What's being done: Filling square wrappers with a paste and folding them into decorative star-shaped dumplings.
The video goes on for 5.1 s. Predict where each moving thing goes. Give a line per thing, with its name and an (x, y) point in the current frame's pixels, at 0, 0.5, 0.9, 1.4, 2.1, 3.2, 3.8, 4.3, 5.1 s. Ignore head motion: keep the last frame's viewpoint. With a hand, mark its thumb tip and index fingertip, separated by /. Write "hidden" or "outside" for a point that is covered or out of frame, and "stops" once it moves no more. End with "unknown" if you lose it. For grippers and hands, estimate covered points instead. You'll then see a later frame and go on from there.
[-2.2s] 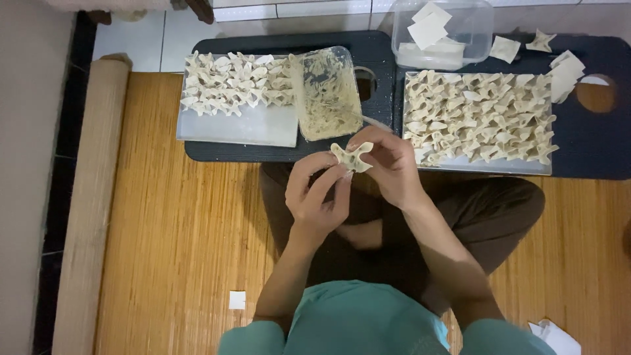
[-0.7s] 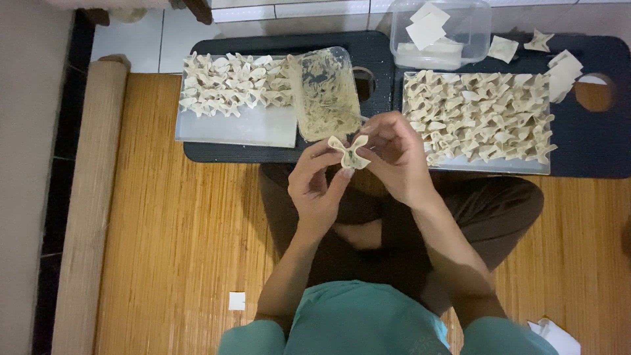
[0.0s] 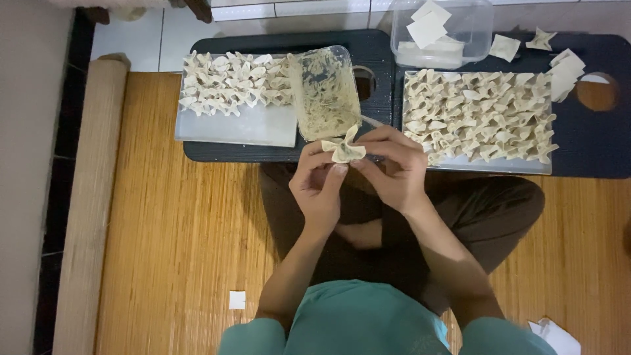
star-shaped dumpling: (344, 148) (353, 167) (360, 173) (354, 171) (358, 160) (350, 171) (348, 166) (342, 163) (343, 171)
left hand: (342, 163)/(337, 155) (348, 171)/(318, 164) (353, 176)/(322, 164) (351, 175)/(317, 160) (331, 168)/(320, 146) (351, 170)/(343, 170) (350, 169)/(333, 152) (350, 165)/(339, 154) (339, 171)/(342, 166)
right hand: (350, 158)/(352, 147) (356, 170)/(357, 161) (357, 179)/(363, 169) (355, 170)/(360, 162) (363, 161)/(366, 159) (355, 167)/(353, 163) (356, 159)/(354, 148) (350, 170)/(352, 158) (350, 163)/(353, 159)

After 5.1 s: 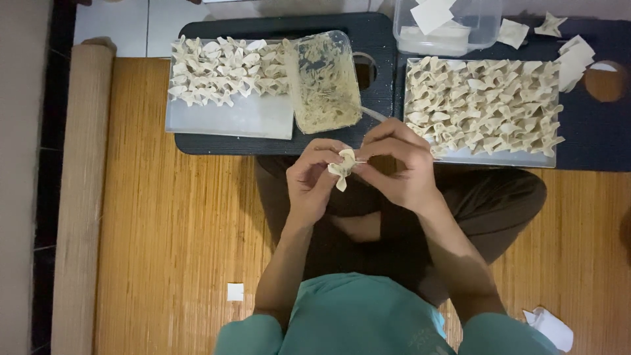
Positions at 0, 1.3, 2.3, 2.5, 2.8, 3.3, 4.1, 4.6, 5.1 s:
star-shaped dumpling: (343, 168) (325, 151) (328, 153) (330, 153) (337, 161) (335, 166) (316, 161) (307, 164) (269, 154)
left hand: (340, 167)/(342, 162) (319, 154)/(309, 145) (321, 154)/(323, 147) (322, 156)/(324, 148) (332, 160)/(333, 145) (330, 163)/(333, 136) (311, 161)/(308, 154) (299, 164)/(296, 162) (266, 160)/(262, 156)
right hand: (351, 159)/(355, 155) (349, 174)/(338, 167) (353, 174)/(341, 161) (348, 171)/(338, 157) (351, 158)/(339, 141) (346, 179)/(331, 128) (324, 161)/(333, 122) (313, 162)/(318, 132) (267, 149)/(251, 117)

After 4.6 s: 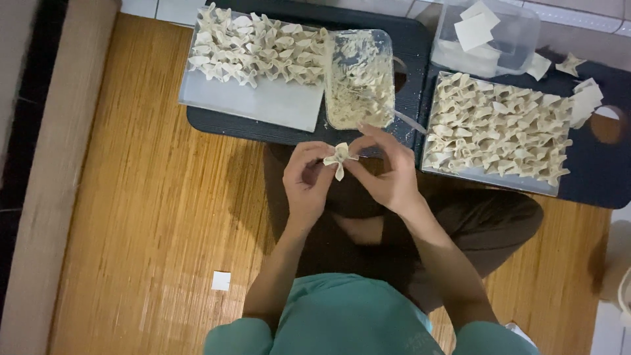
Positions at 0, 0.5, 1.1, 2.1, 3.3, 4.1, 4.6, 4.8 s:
star-shaped dumpling: (340, 159) (302, 142) (254, 72) (261, 79) (266, 82) stops
square dough wrapper: (473, 33) (473, 33) (473, 33) (473, 33) (473, 33) (471, 31) (481, 17) (489, 27)
left hand: (336, 158)/(333, 155) (298, 148)/(295, 143) (274, 166)/(273, 156) (276, 166)/(276, 156) (281, 166)/(279, 157) (282, 168)/(278, 156) (281, 171)/(280, 159) (281, 172)/(282, 162)
right hand: (347, 158)/(361, 127) (305, 137)/(296, 100) (268, 60)/(237, 60) (278, 66)/(250, 58) (279, 80)/(254, 63) (454, 40)/(497, 8) (496, 25)/outside (494, 33)/outside

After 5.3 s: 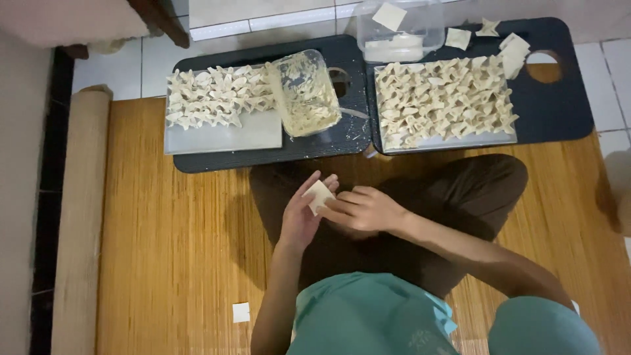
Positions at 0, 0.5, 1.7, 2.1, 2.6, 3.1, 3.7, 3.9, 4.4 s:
square dough wrapper: (318, 197) (307, 194) (311, 163) (308, 163) (306, 163) (306, 162) (308, 164) (301, 161) (300, 137)
metal fork: (343, 110) (343, 110) (329, 84) (309, 69) (305, 66) (306, 71) (325, 71) (333, 71) (342, 135)
left hand: (314, 193)/(318, 172) (304, 191)/(303, 167) (309, 158)/(301, 136) (307, 158)/(301, 134) (305, 157)/(303, 135) (303, 155)/(304, 134) (303, 155)/(298, 131) (290, 153)/(284, 131) (285, 133)/(278, 112)
right hand: (327, 211)/(331, 212) (333, 206)/(326, 198) (347, 84)/(341, 87) (329, 58)/(332, 72) (312, 55)/(325, 61) (320, 60)/(324, 66) (326, 69)/(332, 67) (345, 72)/(340, 68) (363, 137)/(348, 130)

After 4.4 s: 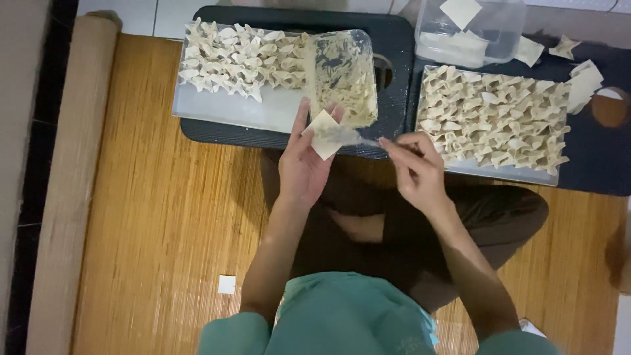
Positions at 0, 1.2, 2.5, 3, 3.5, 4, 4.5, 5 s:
square dough wrapper: (324, 134) (303, 151) (312, 161) (312, 161) (313, 159) (313, 160) (312, 156) (307, 149)
metal fork: (373, 143) (379, 91) (381, 87) (377, 91) (383, 91) (386, 103) (365, 153) (368, 155)
left hand: (311, 128)/(306, 100) (287, 145)/(286, 122) (302, 156)/(299, 130) (302, 157)/(299, 130) (304, 156)/(299, 128) (300, 152)/(298, 127) (299, 153)/(293, 124) (294, 145)/(289, 119)
right hand: (395, 150)/(381, 140) (415, 101)/(396, 93) (388, 79)/(394, 80) (386, 87)/(386, 86) (393, 90)/(389, 89) (399, 103)/(392, 100) (377, 156)/(370, 153) (385, 163)/(381, 160)

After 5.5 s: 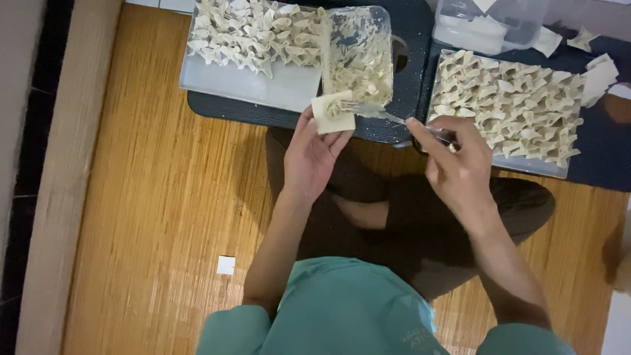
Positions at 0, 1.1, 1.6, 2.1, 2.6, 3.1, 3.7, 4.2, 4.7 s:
square dough wrapper: (333, 112) (331, 110) (327, 113) (327, 112) (342, 108) (353, 115) (340, 107) (340, 110) (340, 113)
metal fork: (396, 119) (408, 136) (408, 135) (394, 142) (412, 129) (429, 123) (405, 130) (397, 126) (407, 124)
left hand: (313, 122)/(320, 99) (311, 117)/(311, 92) (309, 121)/(307, 96) (309, 123)/(301, 97) (318, 121)/(322, 112) (337, 119)/(342, 103) (322, 116)/(326, 100) stops
right hand: (439, 134)/(413, 124) (440, 151)/(423, 141) (434, 150)/(419, 139) (427, 154)/(408, 143) (456, 142)/(431, 134) (489, 131)/(449, 127) (448, 144)/(424, 141) (437, 141)/(412, 133) (442, 137)/(422, 129)

